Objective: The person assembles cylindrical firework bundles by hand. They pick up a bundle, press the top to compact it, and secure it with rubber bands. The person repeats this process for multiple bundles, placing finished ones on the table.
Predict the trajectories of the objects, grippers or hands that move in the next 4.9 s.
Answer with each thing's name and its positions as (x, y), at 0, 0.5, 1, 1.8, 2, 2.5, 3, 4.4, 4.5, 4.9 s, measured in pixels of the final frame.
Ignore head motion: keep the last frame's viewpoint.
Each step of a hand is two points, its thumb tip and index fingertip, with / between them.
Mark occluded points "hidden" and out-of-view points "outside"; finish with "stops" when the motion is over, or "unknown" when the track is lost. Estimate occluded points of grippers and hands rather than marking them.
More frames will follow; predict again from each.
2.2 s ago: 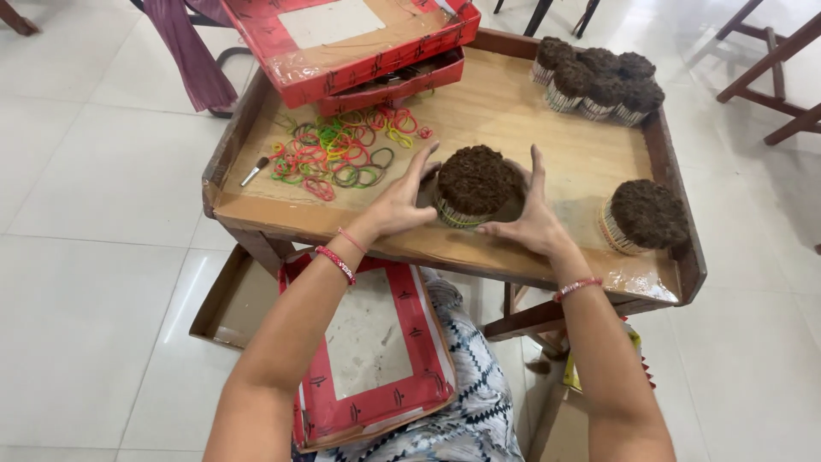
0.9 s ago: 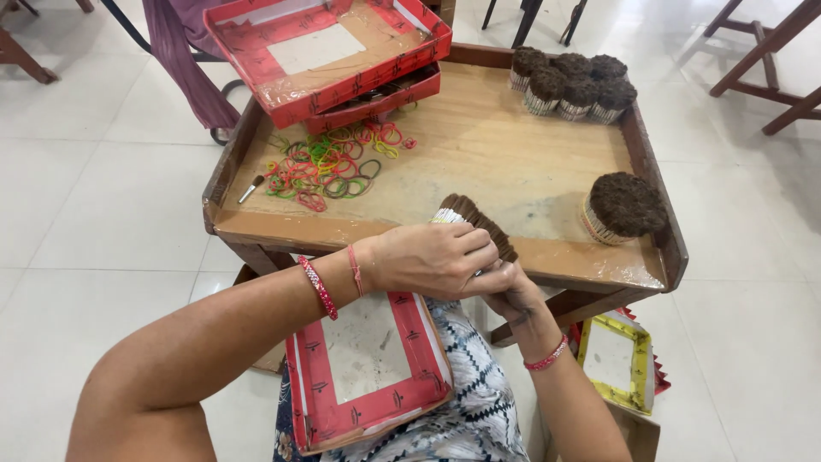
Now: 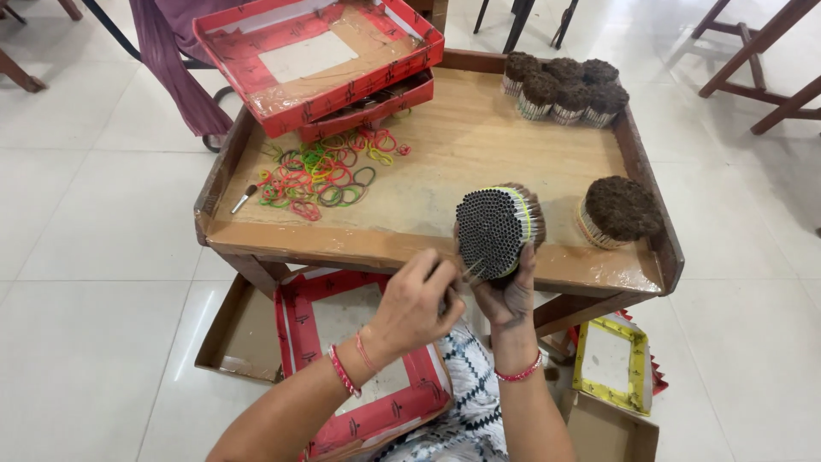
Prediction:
cylindrical firework bundle with brown top: (498, 231) (460, 197) (448, 198) (454, 208) (448, 198) (455, 206) (442, 203) (453, 203) stops
red rubber band: hidden hidden hidden hidden hidden hidden hidden (432, 245) (431, 261) (468, 204)
left hand: (458, 296)/(452, 282) (436, 186)/(432, 165) (412, 156)/(408, 147) (481, 163)/(467, 115) (435, 152)/(425, 123) (474, 178)/(457, 126) (444, 241)/(417, 153) (416, 248)/(417, 225) (400, 249)/(399, 233) (397, 236)/(434, 191)
right hand: (532, 248)/(491, 214) (441, 226)/(505, 170) (488, 188)/(499, 176) (514, 198)/(488, 183) (510, 190)/(489, 181) (497, 202)/(495, 189) (450, 240)/(467, 178) (437, 256)/(440, 227) (464, 270)/(462, 244) (511, 261)/(511, 212)

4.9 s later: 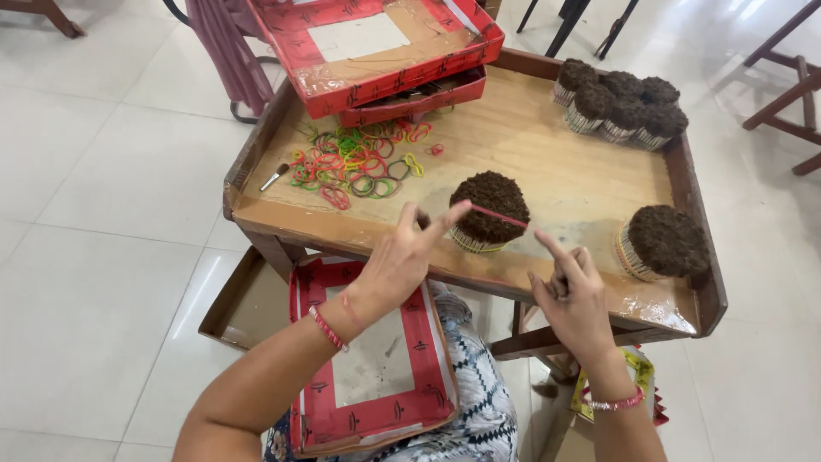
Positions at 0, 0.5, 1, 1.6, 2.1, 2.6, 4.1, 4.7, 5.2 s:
cylindrical firework bundle with brown top: (488, 212) (480, 218) (480, 223) (480, 223) (480, 223) (480, 218) (486, 213) (488, 209) (502, 199)
pink-red rubber band: hidden hidden hidden (392, 149) (473, 312) hidden hidden hidden hidden
left hand: (420, 240)/(466, 199) (437, 205)/(458, 187) (389, 169)/(383, 158) (403, 168)/(394, 138) (424, 299)/(428, 292) (431, 196)/(455, 165) (460, 239)/(463, 176) (462, 231)/(473, 175) (440, 223)/(436, 169)
right hand: (533, 280)/(541, 229) (504, 262)/(516, 207) (508, 264)/(523, 222) (532, 259)/(548, 238) (529, 321)/(522, 304) (517, 262)/(518, 192) (476, 249)/(520, 166) (480, 241)/(508, 166) (476, 228)/(535, 156)

